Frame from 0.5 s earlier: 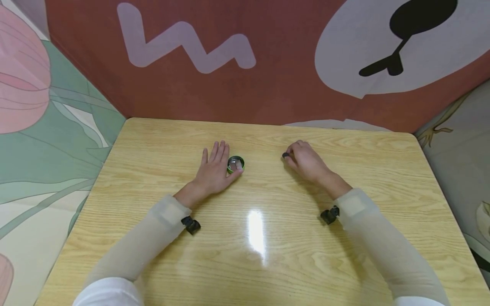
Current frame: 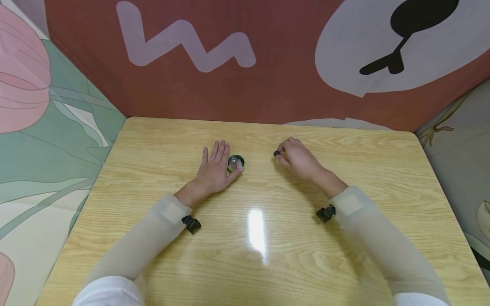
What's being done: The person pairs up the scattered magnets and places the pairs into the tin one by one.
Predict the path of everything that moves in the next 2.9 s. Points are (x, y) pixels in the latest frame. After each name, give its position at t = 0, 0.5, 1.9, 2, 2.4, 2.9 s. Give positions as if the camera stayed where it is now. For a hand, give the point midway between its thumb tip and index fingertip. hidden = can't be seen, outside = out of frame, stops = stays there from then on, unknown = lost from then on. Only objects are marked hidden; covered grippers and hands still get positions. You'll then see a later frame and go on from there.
small black magnet pair: (277, 153) (264, 153) (239, 157) stops
right hand: (280, 154) (268, 154) (243, 158) stops

